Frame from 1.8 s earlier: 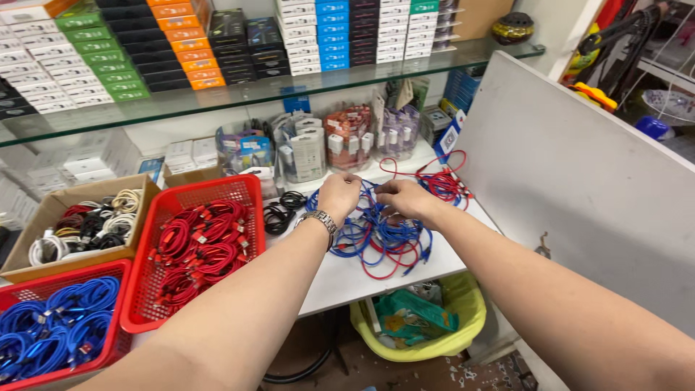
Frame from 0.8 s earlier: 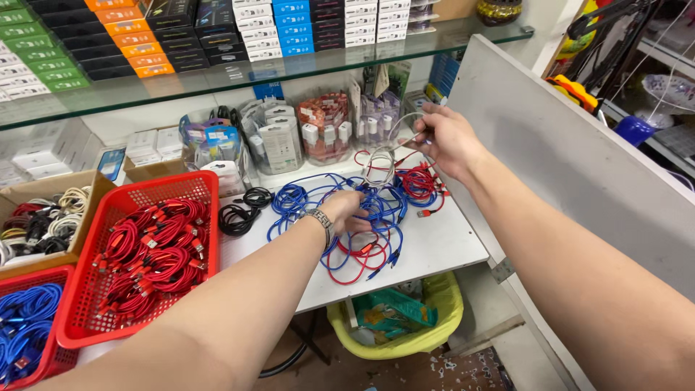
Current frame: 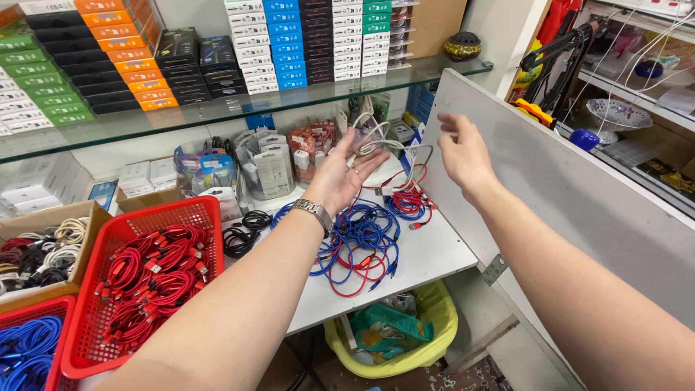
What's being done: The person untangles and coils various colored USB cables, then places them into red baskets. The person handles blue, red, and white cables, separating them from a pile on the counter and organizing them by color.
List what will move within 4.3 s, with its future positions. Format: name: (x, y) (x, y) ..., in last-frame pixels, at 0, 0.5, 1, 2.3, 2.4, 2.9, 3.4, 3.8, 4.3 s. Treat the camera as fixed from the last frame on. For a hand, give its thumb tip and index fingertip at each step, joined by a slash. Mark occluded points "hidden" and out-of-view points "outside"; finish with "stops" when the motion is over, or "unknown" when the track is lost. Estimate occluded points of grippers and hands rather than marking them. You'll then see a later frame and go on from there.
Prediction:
white USB cable: (375, 141) (376, 160) (363, 148) (389, 179) (405, 200) (415, 183) (443, 188) (410, 164) (405, 191)
left hand: (349, 128)/(369, 139) (356, 144)/(368, 159) (347, 138)/(357, 140) (378, 154)/(392, 177) (402, 168)/(411, 200) (372, 156)/(392, 179) (418, 232)/(418, 237) (342, 135)/(356, 134) (382, 156)/(400, 164)
right hand: (443, 135)/(440, 113) (386, 165)/(389, 166) (397, 153)/(403, 152) (417, 162)/(415, 182) (423, 168)/(422, 185) (467, 140)/(461, 152) (456, 148)/(451, 157) (503, 197)/(503, 197) (464, 189)/(465, 192)

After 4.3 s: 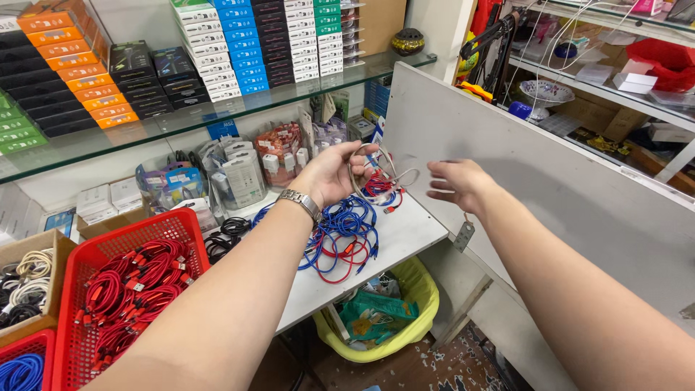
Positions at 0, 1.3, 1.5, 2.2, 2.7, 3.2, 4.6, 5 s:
white USB cable: (380, 172) (405, 149) (393, 152) (396, 169) (446, 163) (458, 171) (442, 161) (420, 171)
left hand: (355, 143)/(372, 148) (356, 139)/(364, 143) (328, 135)/(336, 140) (373, 131)/(388, 137) (376, 173)/(372, 187) (400, 171)/(409, 180) (414, 136)/(415, 136) (378, 114)/(389, 106)
right hand: (431, 164)/(432, 167) (469, 150)/(468, 155) (501, 144)/(500, 144) (406, 171)/(403, 172) (449, 149)/(439, 149) (493, 138)/(489, 142) (453, 153)/(441, 151) (447, 204)/(434, 205)

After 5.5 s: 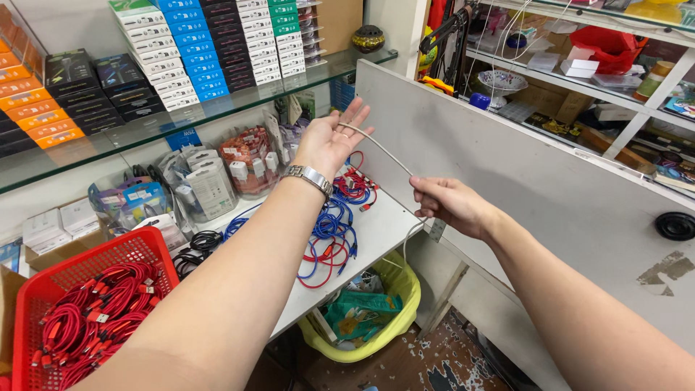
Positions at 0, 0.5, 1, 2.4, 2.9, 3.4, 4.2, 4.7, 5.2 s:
white USB cable: (400, 165) (411, 183) (393, 155) (366, 195) (365, 195) (377, 182) (379, 216) (371, 200) (414, 174)
left hand: (334, 116)/(340, 110) (354, 120)/(363, 113) (371, 141)/(377, 139) (358, 85)/(375, 87) (349, 100)/(366, 101) (380, 122)/(393, 123) (362, 141)/(375, 141) (376, 138)/(391, 140) (389, 155)/(407, 169)
right hand: (413, 179)/(420, 199) (398, 163)/(389, 162) (433, 115)/(417, 122) (373, 209)/(370, 223) (377, 245)/(376, 260) (402, 195)/(389, 214) (396, 270)/(395, 275) (384, 238)/(374, 250) (440, 133)/(435, 143)

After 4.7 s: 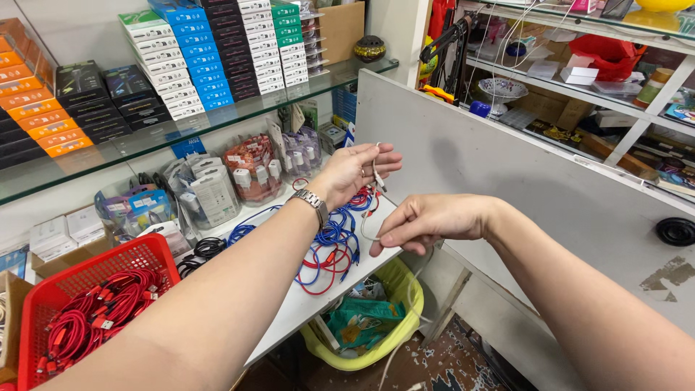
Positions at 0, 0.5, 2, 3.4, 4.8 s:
white USB cable: (372, 206) (415, 181) (380, 146) (366, 163) (363, 173)
left hand: (377, 146)/(392, 147) (390, 162)/(407, 176) (360, 118)/(371, 117) (356, 130)/(365, 133) (361, 136)/(372, 144)
right hand: (385, 244)/(376, 255) (440, 141)/(435, 151) (403, 189)/(388, 198) (387, 205)/(379, 222) (375, 201)/(369, 196)

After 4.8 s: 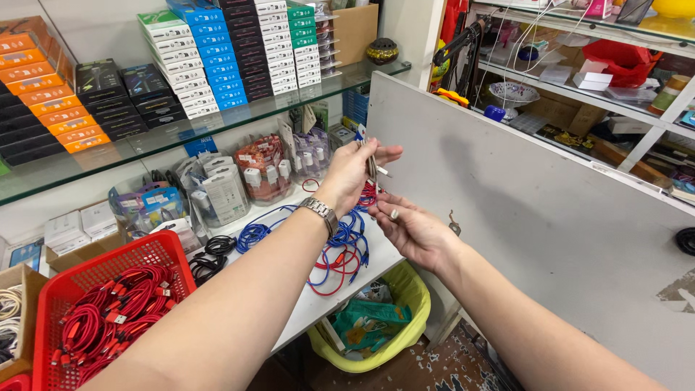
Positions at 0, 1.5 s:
white USB cable: (375, 174) (401, 188)
left hand: (374, 137)/(384, 145) (396, 182)/(393, 186)
right hand: (385, 202)/(379, 197) (417, 181)/(414, 179)

